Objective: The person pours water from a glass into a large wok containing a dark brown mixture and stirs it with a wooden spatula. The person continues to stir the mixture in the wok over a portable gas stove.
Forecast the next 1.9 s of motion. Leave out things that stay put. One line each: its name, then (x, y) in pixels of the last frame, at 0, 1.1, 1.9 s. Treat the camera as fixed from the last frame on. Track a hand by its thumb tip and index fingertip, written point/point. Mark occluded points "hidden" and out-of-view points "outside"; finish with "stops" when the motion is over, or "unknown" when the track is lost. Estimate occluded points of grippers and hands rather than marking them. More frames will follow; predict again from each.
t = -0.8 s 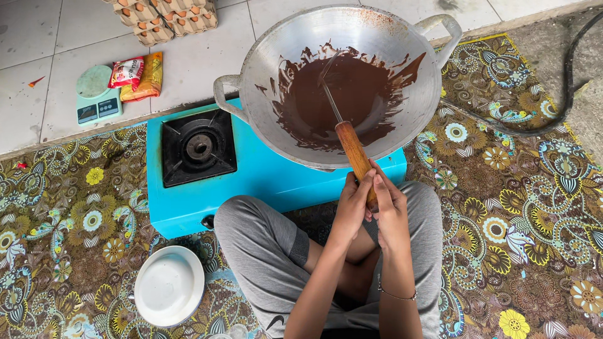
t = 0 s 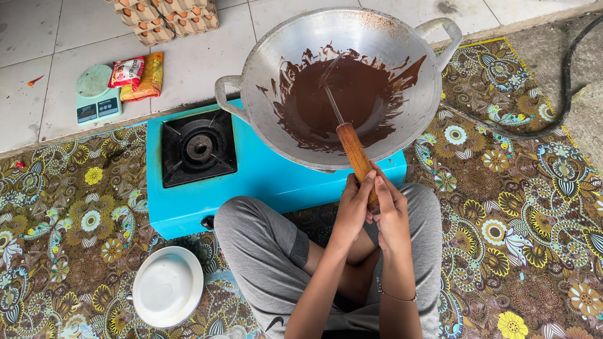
right hand: (378, 181)/(372, 166) (376, 179)/(367, 170) (378, 183)/(362, 180)

